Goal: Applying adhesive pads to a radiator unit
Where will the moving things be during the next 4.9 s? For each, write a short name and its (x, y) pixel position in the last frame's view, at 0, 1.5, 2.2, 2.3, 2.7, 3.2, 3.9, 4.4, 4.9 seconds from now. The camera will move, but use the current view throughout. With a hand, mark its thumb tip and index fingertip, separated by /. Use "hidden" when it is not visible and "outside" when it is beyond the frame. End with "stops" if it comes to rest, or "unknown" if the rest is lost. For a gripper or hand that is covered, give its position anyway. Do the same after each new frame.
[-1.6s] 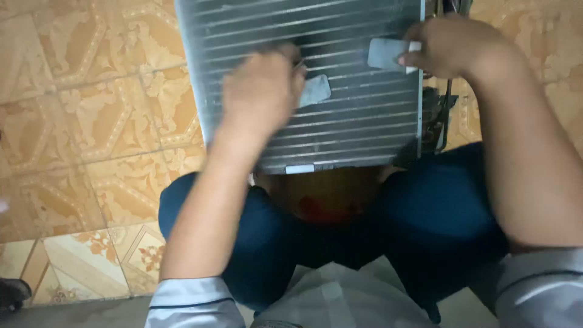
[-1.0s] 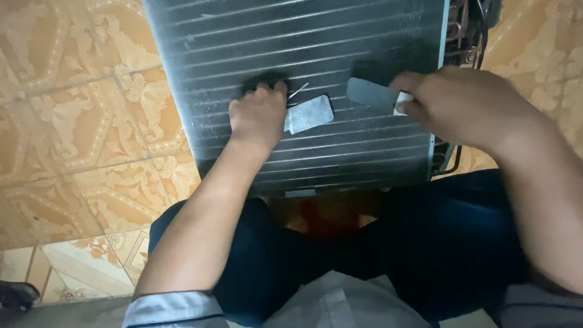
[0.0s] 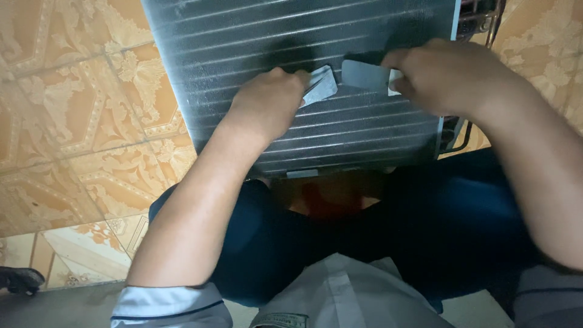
long metal tweezers: (304, 89) (311, 138) (314, 139) (314, 139) (316, 138) (321, 140) stops
left hand: (293, 100)/(302, 89) (323, 132)/(315, 130) (327, 124)/(321, 131) (328, 126)/(322, 132) (327, 125)/(323, 131) (331, 125)/(326, 137) (334, 121)/(331, 119) (333, 123)/(330, 117) (342, 123)/(334, 130)

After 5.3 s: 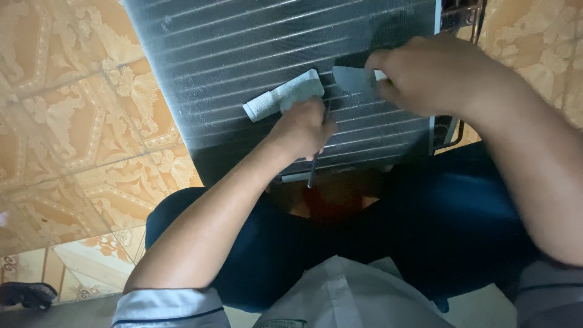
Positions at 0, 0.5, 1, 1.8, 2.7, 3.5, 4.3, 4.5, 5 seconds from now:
long metal tweezers: (318, 146) (318, 142) (321, 143) (321, 146) (319, 146) (314, 150) (320, 127) (320, 134) (320, 134)
left hand: (336, 124)/(328, 128) (330, 121)/(325, 118) (329, 121)/(328, 121) (329, 119)/(329, 110) (331, 118)/(329, 106) (326, 129)/(318, 109) (313, 121)/(323, 105) (303, 122)/(310, 116) (267, 101)/(267, 85)
right hand: (389, 79)/(389, 81) (389, 82)/(382, 77) (390, 84)/(383, 78) (391, 84)/(380, 79) (390, 84)/(384, 83) (380, 82)/(378, 80) (386, 78)/(382, 79) (389, 79)/(378, 76) (387, 78)/(378, 74)

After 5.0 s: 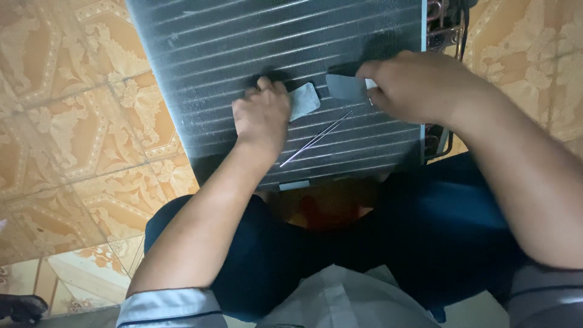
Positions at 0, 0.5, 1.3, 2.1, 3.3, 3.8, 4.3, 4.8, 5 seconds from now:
flat metal scraper with white tape band: (357, 88) (359, 91) (357, 92) (358, 90) (414, 49) (418, 51) (414, 54) (414, 27) (378, 26)
flat metal scraper with gray wrapped handle: (291, 105) (291, 112) (294, 112) (297, 96) (285, 91) (302, 93) (316, 97) (289, 73) (289, 73)
long metal tweezers: (315, 139) (315, 139) (315, 139) (315, 139) (315, 139) (315, 139) (315, 139) (315, 139) (325, 129)
left hand: (267, 111)/(267, 97) (267, 114)/(266, 104) (276, 114)/(281, 92) (282, 113)/(299, 94) (260, 112)/(278, 87) (296, 95)/(297, 83) (308, 102)/(310, 88) (305, 113)/(293, 86) (317, 145)/(305, 134)
right hand: (378, 90)/(371, 87) (381, 94)/(376, 92) (379, 95)/(374, 92) (381, 93)/(372, 85) (444, 51)/(437, 38) (448, 45)/(441, 36) (439, 52)/(431, 34) (430, 36)/(429, 24) (391, 36)/(399, 27)

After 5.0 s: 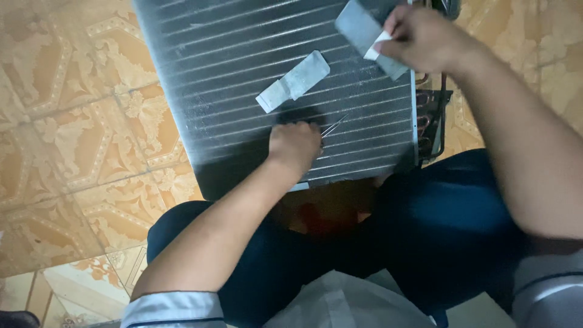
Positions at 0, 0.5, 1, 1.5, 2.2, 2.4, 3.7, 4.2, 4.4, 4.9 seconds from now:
flat metal scraper with white tape band: (372, 38) (351, 45) (351, 45) (351, 45) (352, 58) (352, 57) (348, 55) (347, 64) (346, 63) (346, 68)
long metal tweezers: (323, 134) (316, 121) (306, 103) (291, 76) (294, 92) (297, 93) (316, 102) (314, 104) (317, 106) (321, 103)
left hand: (316, 150)/(304, 139) (295, 135)/(304, 133) (293, 135)/(299, 121) (314, 88)/(302, 59) (310, 96)/(309, 95) (311, 104)/(309, 95) (322, 113)/(325, 101) (320, 111)/(329, 103) (322, 111)/(332, 102) (328, 111)/(333, 102)
right hand: (384, 47)/(391, 40) (339, 116)/(331, 107) (333, 117)/(326, 107) (329, 80)/(333, 71) (364, 74)/(377, 55) (364, 71)/(379, 46) (366, 71)/(375, 50) (364, 75)/(367, 61) (364, 71)/(368, 62) (366, 80)/(367, 67)

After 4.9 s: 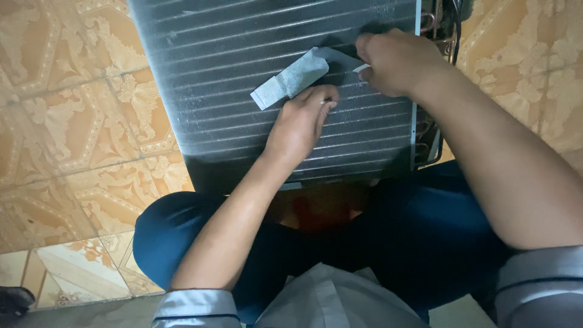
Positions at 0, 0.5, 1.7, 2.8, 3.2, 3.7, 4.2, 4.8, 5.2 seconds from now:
flat metal scraper with white tape band: (350, 62) (350, 62) (360, 49) (358, 84) (359, 84) (358, 82) (359, 83) (356, 88) (353, 88)
long metal tweezers: (325, 101) (320, 97) (310, 77) (304, 87) (303, 86) (301, 86) (301, 86) (298, 89) (294, 90)
left hand: (330, 108)/(336, 98) (334, 104)/(331, 94) (320, 93)/(320, 82) (318, 89)/(315, 92) (318, 87)/(314, 89) (317, 86)/(313, 90) (315, 87)/(313, 90) (316, 91)/(316, 83) (311, 92)/(317, 85)
right hand: (370, 75)/(372, 61) (372, 72)/(372, 61) (386, 66)/(367, 47) (371, 89)/(372, 90) (370, 89)/(374, 93) (369, 88)/(374, 91) (370, 89)/(371, 91) (365, 95)/(369, 106) (357, 100)/(357, 108)

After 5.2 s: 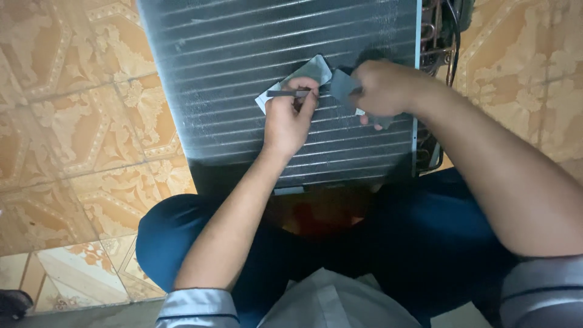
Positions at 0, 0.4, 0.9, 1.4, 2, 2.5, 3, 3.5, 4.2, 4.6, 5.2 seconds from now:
flat metal scraper with white tape band: (353, 93) (353, 93) (370, 78) (366, 95) (364, 97) (364, 97) (363, 96) (358, 99) stops
long metal tweezers: (296, 94) (306, 91) (306, 83) (308, 83) (307, 82) (309, 82) (308, 83) (307, 80) (313, 85) stops
left hand: (313, 96)/(318, 89) (318, 90)/(323, 83) (319, 88)/(325, 86) (319, 87)/(323, 78) (318, 87)/(324, 75) (319, 86)/(326, 76) (319, 85)/(325, 77) (319, 84)/(324, 76) (324, 92)/(330, 81) stops
right hand: (358, 104)/(357, 112) (356, 101)/(355, 107) (374, 89)/(365, 69) (367, 101)/(363, 94) (367, 105)/(367, 105) (365, 107)/(364, 108) (363, 103)/(365, 103) (360, 107)/(356, 100) (367, 106)/(368, 114) stops

